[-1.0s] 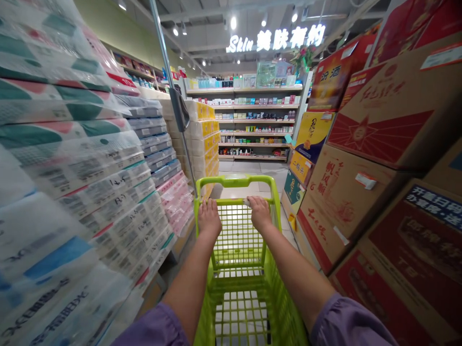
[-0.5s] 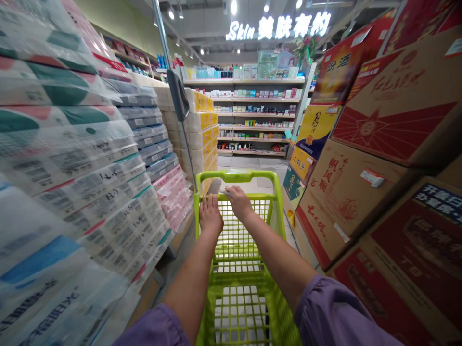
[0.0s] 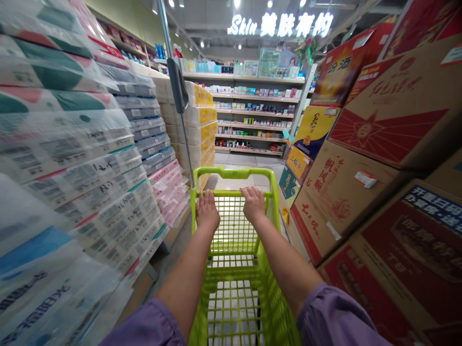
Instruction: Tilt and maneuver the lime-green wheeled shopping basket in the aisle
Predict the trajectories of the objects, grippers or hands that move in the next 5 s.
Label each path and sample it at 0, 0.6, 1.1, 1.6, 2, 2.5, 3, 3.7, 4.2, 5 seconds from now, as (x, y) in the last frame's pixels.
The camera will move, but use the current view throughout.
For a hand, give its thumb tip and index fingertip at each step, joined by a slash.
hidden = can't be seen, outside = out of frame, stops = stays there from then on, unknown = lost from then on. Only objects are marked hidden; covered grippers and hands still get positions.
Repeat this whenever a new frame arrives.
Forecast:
small beige wiping cloth: (249, 190) (244, 191) (238, 191) (231, 192) (224, 192) (212, 194) (210, 191) (212, 192) (208, 193) (220, 193)
left hand: (211, 210)/(210, 192) (215, 212)/(213, 192) (216, 215)/(216, 192) (228, 215)/(237, 197) (229, 209)/(234, 195) (222, 206)/(220, 191) (214, 207)/(218, 190) (215, 206)/(221, 191) (213, 209)/(219, 191) (220, 203)/(219, 195)
right hand: (248, 201)/(240, 190) (248, 201)/(242, 191) (244, 206)/(234, 192) (236, 206)/(236, 188) (234, 207)/(234, 190) (244, 206)/(241, 192) (244, 207)/(241, 192) (244, 207)/(241, 192) (244, 208)/(241, 192) (234, 208)/(231, 193)

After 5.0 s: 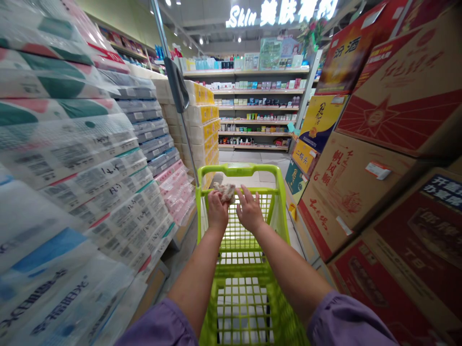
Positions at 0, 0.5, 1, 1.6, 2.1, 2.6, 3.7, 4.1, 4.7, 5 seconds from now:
small beige wiping cloth: (224, 191) (233, 191) (255, 189) (254, 188) (255, 189) (262, 188) (248, 190) (250, 190) (245, 189) (238, 190)
left hand: (225, 201)/(223, 193) (228, 204)/(226, 186) (226, 209)/(223, 191) (227, 210)/(225, 192) (227, 209)/(225, 192) (227, 210)/(225, 192) (227, 210)/(225, 192) (227, 210)/(225, 192) (239, 214)/(250, 200) (234, 212)/(244, 195)
right hand: (239, 206)/(235, 190) (241, 206)/(230, 196) (258, 199)/(253, 185) (256, 199)/(250, 184) (251, 195)/(250, 186) (261, 198)/(255, 187) (250, 201)/(241, 189) (250, 201)/(244, 188) (250, 195)/(246, 187) (242, 202)/(246, 180)

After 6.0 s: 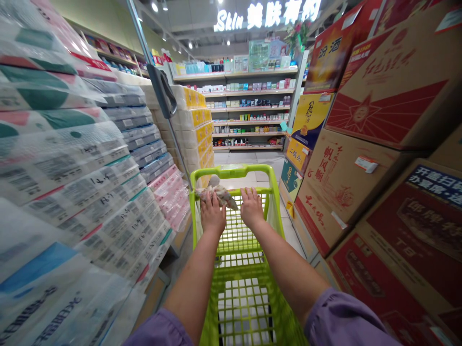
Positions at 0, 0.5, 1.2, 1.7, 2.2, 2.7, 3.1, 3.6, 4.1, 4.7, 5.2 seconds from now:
lime-green wheeled shopping cart: (239, 252) (238, 253) (238, 252) (238, 252) (238, 252) (238, 253) (237, 252) (239, 252) (238, 256) (241, 278) (235, 277)
small beige wiping cloth: (218, 196) (216, 199) (226, 208) (212, 200) (216, 199) (215, 199) (215, 199) (218, 197) (232, 213) (256, 233) (268, 254)
left hand: (223, 205)/(215, 194) (211, 205)/(213, 200) (218, 210)/(220, 200) (218, 208)/(209, 198) (224, 210)/(218, 196) (222, 209)/(216, 194) (222, 209)/(217, 194) (226, 211)/(223, 194) (226, 217)/(229, 199) (268, 273)/(261, 242) outside/(312, 327)

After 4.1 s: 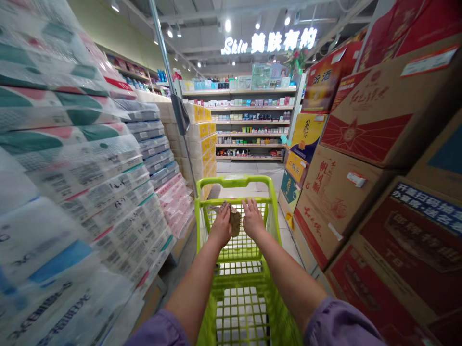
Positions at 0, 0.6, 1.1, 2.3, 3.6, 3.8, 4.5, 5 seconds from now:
lime-green wheeled shopping cart: (239, 261) (241, 281) (236, 280) (253, 240) (253, 243) (255, 245) (254, 251) (250, 259)
small beige wiping cloth: (234, 220) (256, 238) (266, 260) (240, 267) (213, 265) (210, 266) (234, 268) (252, 268)
left hand: (228, 224)/(231, 207) (266, 278)/(260, 247) outside/(307, 329) (232, 284)/(232, 278) (205, 283)/(203, 257) (202, 284)/(202, 258) (206, 288)/(203, 263) (253, 286)/(252, 257)
right hand: (247, 218)/(241, 201) (255, 244)/(253, 236) (271, 262)/(260, 259) (245, 269)/(241, 255) (225, 273)/(215, 260) (223, 275)/(213, 260) (250, 277)/(236, 262) (255, 280)/(244, 255)

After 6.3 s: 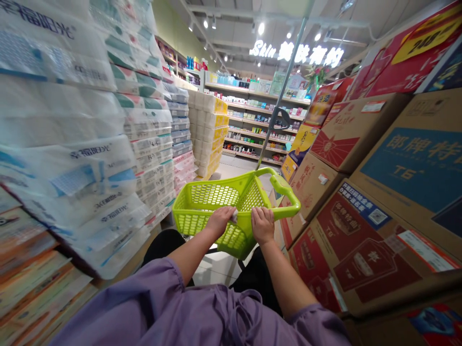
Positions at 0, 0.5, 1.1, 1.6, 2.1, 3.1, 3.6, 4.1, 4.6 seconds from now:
small beige wiping cloth: (234, 215) (234, 208) (228, 216) (222, 216) (223, 217) (202, 210) (245, 210) (247, 212) (268, 210)
left hand: (227, 217)/(236, 209) (229, 217)/(240, 208) (221, 218)/(231, 208) (217, 216)/(225, 207) (223, 218)/(229, 208) (209, 218)/(214, 209) (240, 228)/(247, 207) (236, 216)/(237, 200) (235, 223)/(234, 212)
right hand: (253, 215)/(251, 208) (247, 216)/(246, 206) (254, 219)/(253, 208) (255, 219)/(255, 209) (255, 218)/(255, 209) (255, 218)/(255, 209) (253, 219)/(254, 210) (245, 218)/(246, 211) (271, 209)/(271, 201)

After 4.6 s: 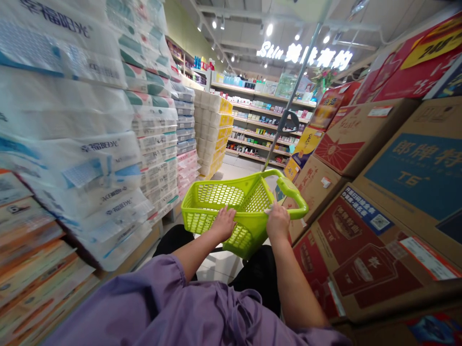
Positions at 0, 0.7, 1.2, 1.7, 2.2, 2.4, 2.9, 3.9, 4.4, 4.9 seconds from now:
lime-green wheeled shopping cart: (235, 209) (235, 208) (235, 210) (236, 209) (235, 207) (231, 203) (228, 196) (218, 195) (217, 192) (221, 193)
small beige wiping cloth: (269, 210) (249, 213) (254, 216) (283, 211) (271, 210) (255, 212) (258, 205) (247, 204) (234, 203) (238, 185)
left hand: (235, 223)/(235, 211) (226, 226)/(235, 212) (227, 225)/(236, 212) (226, 224)/(235, 211) (217, 216)/(225, 203) (238, 211)/(239, 200) (263, 212)/(258, 207) (253, 208)/(242, 207) (237, 206)/(228, 206) (224, 195)/(218, 201)
right hand: (272, 210)/(272, 202) (251, 219)/(245, 210) (257, 217)/(251, 212) (285, 214)/(280, 210) (273, 213)/(268, 209) (259, 212)/(254, 208) (262, 207)/(255, 202) (250, 205)/(243, 201) (237, 205)/(231, 201) (239, 185)/(238, 186)

